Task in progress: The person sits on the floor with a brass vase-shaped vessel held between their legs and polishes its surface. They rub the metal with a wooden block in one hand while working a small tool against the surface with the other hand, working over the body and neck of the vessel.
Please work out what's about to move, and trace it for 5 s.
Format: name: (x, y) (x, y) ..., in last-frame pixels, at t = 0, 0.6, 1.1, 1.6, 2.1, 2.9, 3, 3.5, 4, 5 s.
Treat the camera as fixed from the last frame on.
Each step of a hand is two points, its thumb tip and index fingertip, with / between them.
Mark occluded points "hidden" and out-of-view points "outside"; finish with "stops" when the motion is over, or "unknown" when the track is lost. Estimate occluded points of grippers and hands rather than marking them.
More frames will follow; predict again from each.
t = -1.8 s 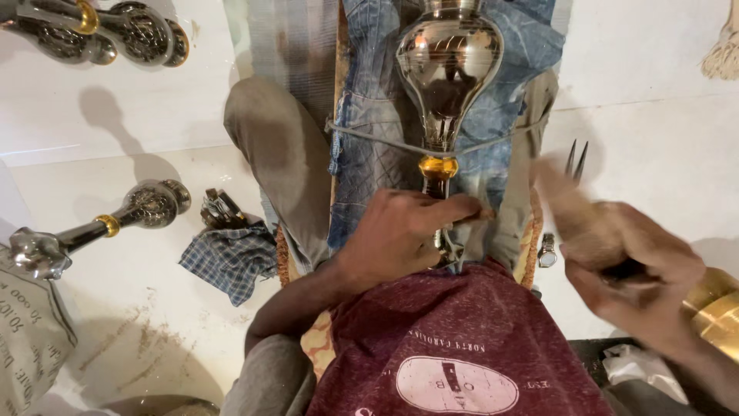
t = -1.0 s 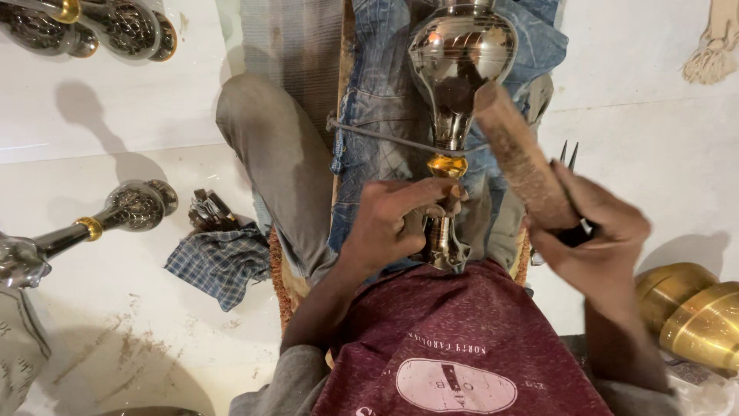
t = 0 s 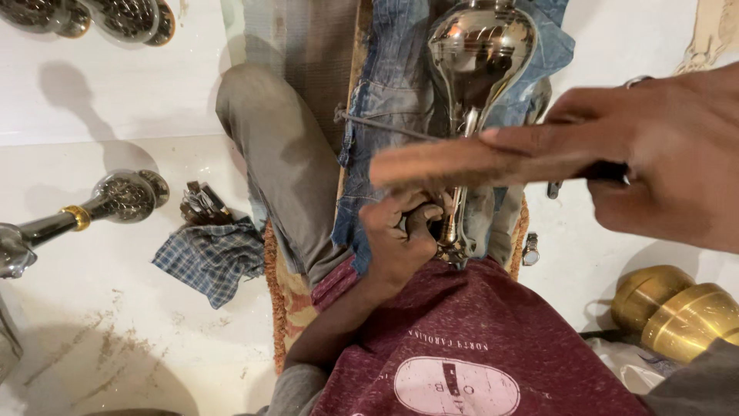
wooden block mallet: (502, 159) (476, 139) (496, 124) (588, 79) (548, 207) (614, 141) (622, 99) (516, 108) (565, 109) (576, 236)
small metal chisel: (430, 199) (438, 192) (442, 191) (396, 168) (486, 169) (480, 172) (471, 171) (444, 167) (495, 164) (511, 203)
left hand: (422, 207)/(440, 193) (423, 207)/(444, 191) (424, 205)/(444, 181) (413, 183)/(406, 164) (456, 177)/(497, 151) (456, 175)/(489, 161) (446, 169)/(477, 151) (438, 174)/(454, 157) (464, 183)/(504, 140) (470, 183)/(520, 193)
right hand: (585, 177)/(506, 147) (558, 171)/(499, 148) (581, 174)/(521, 121) (569, 135)/(572, 80) (523, 243)/(537, 220) (653, 211)/(651, 124) (653, 178)/(662, 81) (640, 139)/(549, 73) (584, 178)/(610, 111) (580, 263)/(613, 243)

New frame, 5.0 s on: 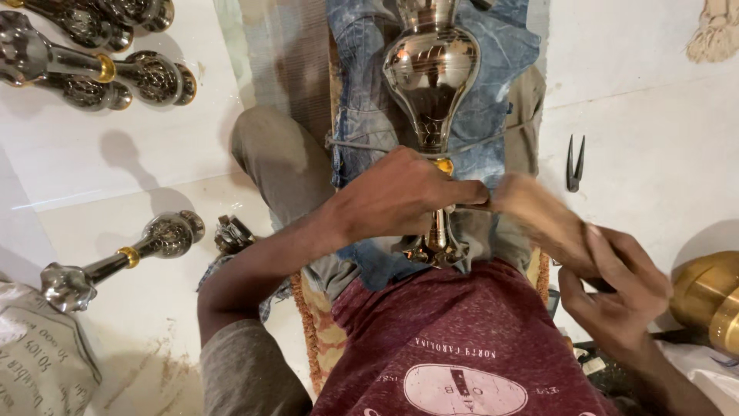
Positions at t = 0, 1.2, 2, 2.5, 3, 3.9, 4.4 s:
wooden block mallet: (557, 231) (479, 120) (548, 96) (610, 210) (605, 253) (494, 114) (530, 182)
small metal chisel: (473, 206) (405, 172) (440, 175) (460, 197) (441, 210) (422, 176) (449, 191)
left hand: (433, 191)/(479, 195) (396, 184)/(409, 169) (438, 186)/(445, 160) (433, 192)/(473, 184) (418, 189)/(449, 200) (412, 191)/(419, 165) (422, 212)/(448, 175)
right hand: (570, 259)/(588, 235) (593, 156)/(509, 99) (592, 180)/(555, 110) (594, 257)/(605, 204) (596, 265)/(595, 244) (554, 180)/(515, 102) (597, 237)/(579, 157)

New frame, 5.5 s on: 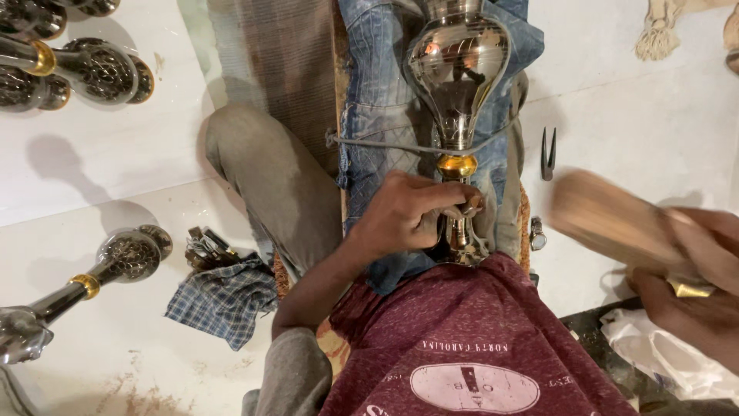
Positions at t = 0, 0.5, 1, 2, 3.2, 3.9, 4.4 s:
wooden block mallet: (624, 225) (567, 117) (571, 190) (524, 204) (494, 301) (557, 162) (556, 127)
small metal chisel: (469, 206) (459, 198) (476, 205) (464, 204) (453, 200) (477, 183) (462, 186)
shiny metal vase with gold collar: (456, 110) (456, 110) (456, 110) (459, 107) (475, 106) (477, 100) (477, 100)
left hand: (437, 216)/(473, 199) (446, 207)/(464, 188) (451, 216)/(481, 194) (484, 212)/(470, 183) (459, 190)/(458, 180) (461, 190)/(489, 163) (458, 198)/(472, 190)
right hand: (645, 270)/(621, 233) (624, 188)/(600, 110) (638, 233)/(622, 157) (500, 245)/(504, 221) (499, 274)/(490, 256) (571, 212)/(587, 154) (631, 135)/(576, 88)

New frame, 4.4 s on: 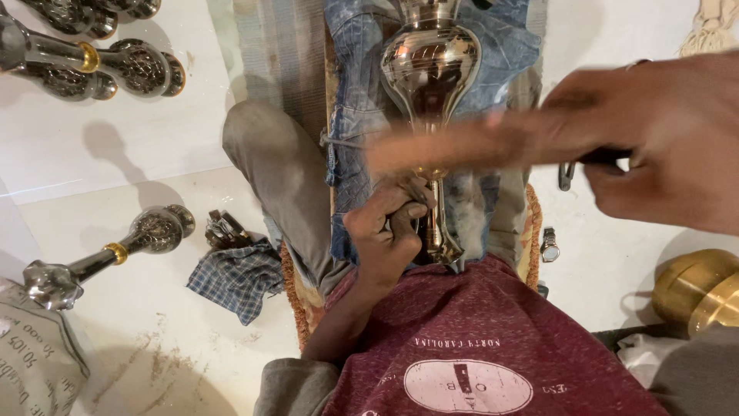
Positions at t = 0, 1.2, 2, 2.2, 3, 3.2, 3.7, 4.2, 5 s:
wooden block mallet: (497, 139) (533, 178) (570, 186) (555, 143) (489, 151) (521, 135) (557, 183) (578, 237) (567, 203)
small metal chisel: (413, 191) hidden (451, 204) (432, 199) (430, 204) (438, 204) (455, 203) (496, 212) (471, 213)
left hand: (410, 202)/(421, 195) (426, 209)/(446, 176) (419, 215)/(451, 188) (415, 209)/(438, 188) (414, 214)/(427, 191) (419, 210)/(431, 185) (444, 228)/(460, 190) (452, 222)/(498, 197) (430, 227)/(474, 201)
right hand: (573, 150)/(512, 101) (614, 194)/(580, 141) (614, 235)/(599, 176) (603, 197)/(568, 140) (582, 180)/(518, 131) (594, 188)/(565, 117) (616, 228)/(610, 163) (578, 266)/(590, 231) (592, 241)/(604, 194)

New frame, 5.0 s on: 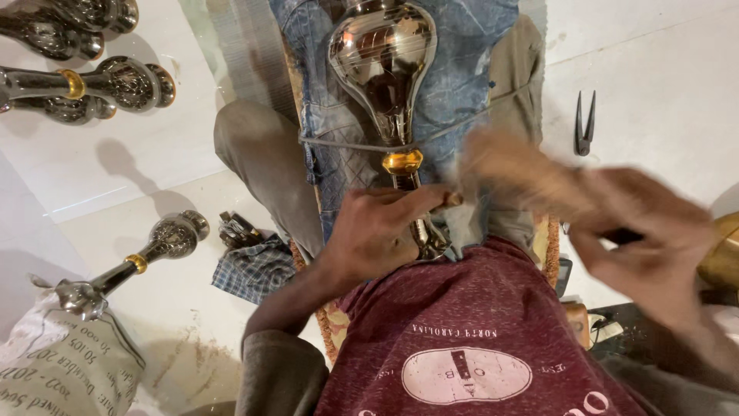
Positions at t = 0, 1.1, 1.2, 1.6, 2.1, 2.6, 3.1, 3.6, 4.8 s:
wooden block mallet: (543, 185) (494, 142) (494, 167) (547, 172) (549, 145) (383, 156) (462, 194) (606, 269) (401, 157)
small metal chisel: (445, 202) (429, 204) (427, 211) (455, 192) (374, 190) (381, 201) (402, 220) (422, 238) (384, 210)
left hand: (405, 219)/(445, 190) (422, 235)/(423, 197) (427, 236)/(426, 188) (424, 204)/(453, 180) (389, 202)/(377, 175) (373, 205)/(377, 188) (391, 223)/(404, 195) (397, 222)/(425, 227) (378, 219)/(380, 198)
right hand: (576, 222)/(576, 174) (566, 180)/(544, 133) (573, 178)/(540, 142) (577, 210)/(572, 158) (511, 206)/(534, 152) (466, 202)/(418, 148) (562, 227)/(496, 173) (569, 274)/(558, 265) (508, 191)/(414, 131)

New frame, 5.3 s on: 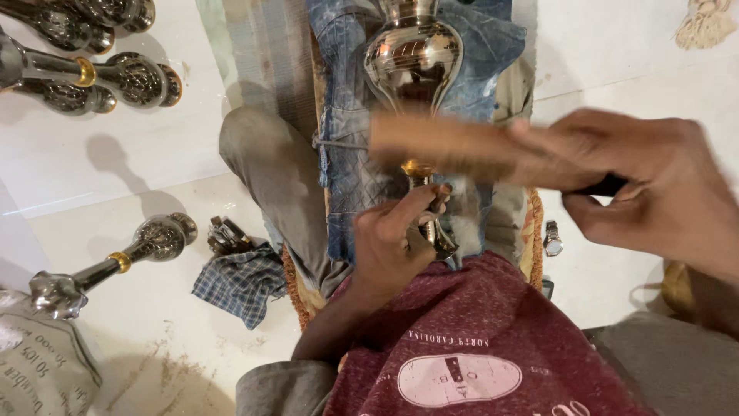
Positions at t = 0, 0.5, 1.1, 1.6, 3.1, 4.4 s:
wooden block mallet: (491, 153) (461, 266) (456, 246) (455, 116) (648, 262) (386, 92)
small metal chisel: (439, 199) (368, 176) (387, 165) (406, 168) (462, 204) (374, 168)
left hand: (415, 232)/(427, 197) (387, 187)/(375, 169) (403, 178)/(395, 155) (396, 178)/(407, 168) (423, 192)/(466, 193) (373, 179)/(387, 165)
right hand: (568, 196)/(523, 138) (462, 268)/(465, 238) (475, 259)/(467, 224) (529, 160)/(500, 91) (562, 266)/(582, 249) (504, 113)/(423, 87)

